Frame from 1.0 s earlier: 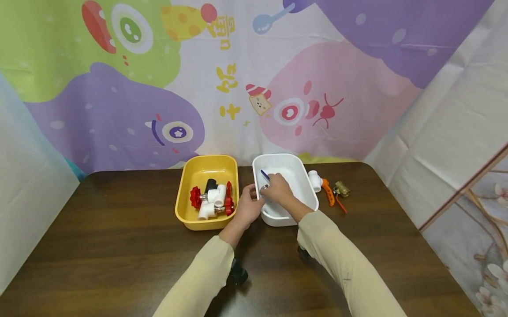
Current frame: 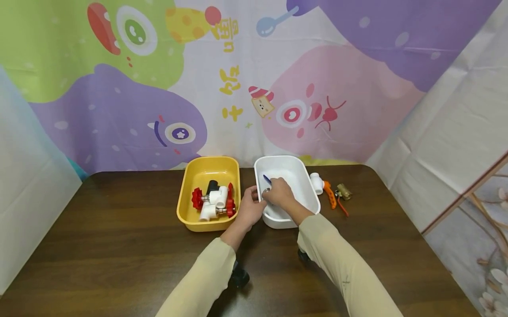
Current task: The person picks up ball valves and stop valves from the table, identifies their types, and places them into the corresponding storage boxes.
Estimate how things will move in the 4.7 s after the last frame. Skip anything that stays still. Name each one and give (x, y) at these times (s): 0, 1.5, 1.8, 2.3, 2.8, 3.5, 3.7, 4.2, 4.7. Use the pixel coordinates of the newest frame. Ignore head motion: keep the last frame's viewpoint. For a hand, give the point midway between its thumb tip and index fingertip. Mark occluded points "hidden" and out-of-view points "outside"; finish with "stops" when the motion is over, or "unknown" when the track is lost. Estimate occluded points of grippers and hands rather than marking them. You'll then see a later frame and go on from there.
right hand: (265, 189) (264, 183) (266, 181) (269, 177) (274, 171) (285, 167) (289, 167) (300, 168) (310, 170)

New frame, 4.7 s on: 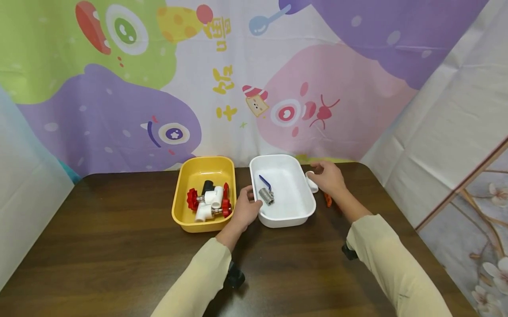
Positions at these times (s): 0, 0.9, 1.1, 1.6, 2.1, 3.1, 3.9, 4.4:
right hand: (305, 168) (322, 177) (326, 178) (332, 182) (334, 185) (331, 187) stops

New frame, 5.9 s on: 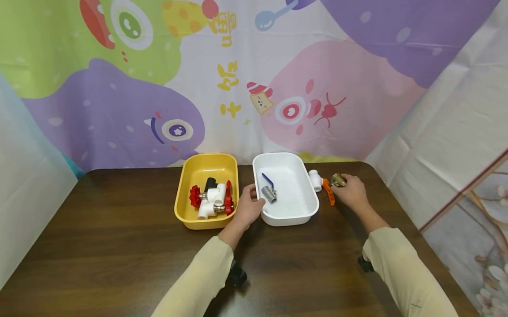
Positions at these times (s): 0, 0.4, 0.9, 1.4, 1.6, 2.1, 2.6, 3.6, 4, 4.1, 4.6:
brass ball valve with red handle: (338, 180) (336, 177) (331, 173) (323, 172) (320, 171) (311, 168) (304, 166) (295, 168) (291, 169) stops
right hand: (331, 180) (329, 176) (324, 172) (316, 171) (313, 170) (304, 167) (297, 166) (289, 168) (285, 170) stops

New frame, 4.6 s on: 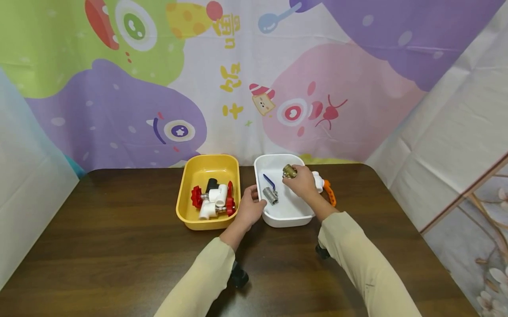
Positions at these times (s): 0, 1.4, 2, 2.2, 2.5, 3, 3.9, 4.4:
brass ball valve with red handle: (290, 172) (283, 174) (281, 177) (281, 177) (281, 178) stops
right hand: (284, 171) (279, 174) (277, 176) (277, 176) (276, 177) (277, 179) stops

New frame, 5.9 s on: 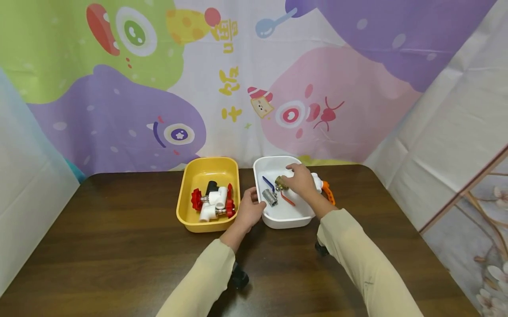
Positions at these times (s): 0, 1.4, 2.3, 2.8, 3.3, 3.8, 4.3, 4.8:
right hand: (280, 171) (300, 166) (313, 173) (314, 177) (313, 181) stops

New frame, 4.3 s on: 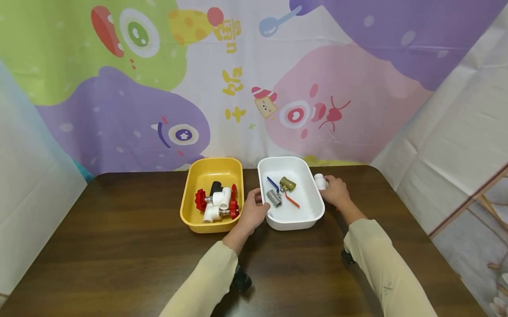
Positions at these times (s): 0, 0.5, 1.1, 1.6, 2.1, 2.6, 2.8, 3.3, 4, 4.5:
white plastic ball valve with orange handle: (321, 182) (320, 183) (326, 182) (329, 178) (329, 174) (328, 170) (327, 169) (323, 167) (320, 164) (316, 162)
right hand: (315, 182) (315, 182) (320, 182) (323, 179) (323, 175) (322, 172) (321, 171) (318, 168) (315, 165) (311, 163)

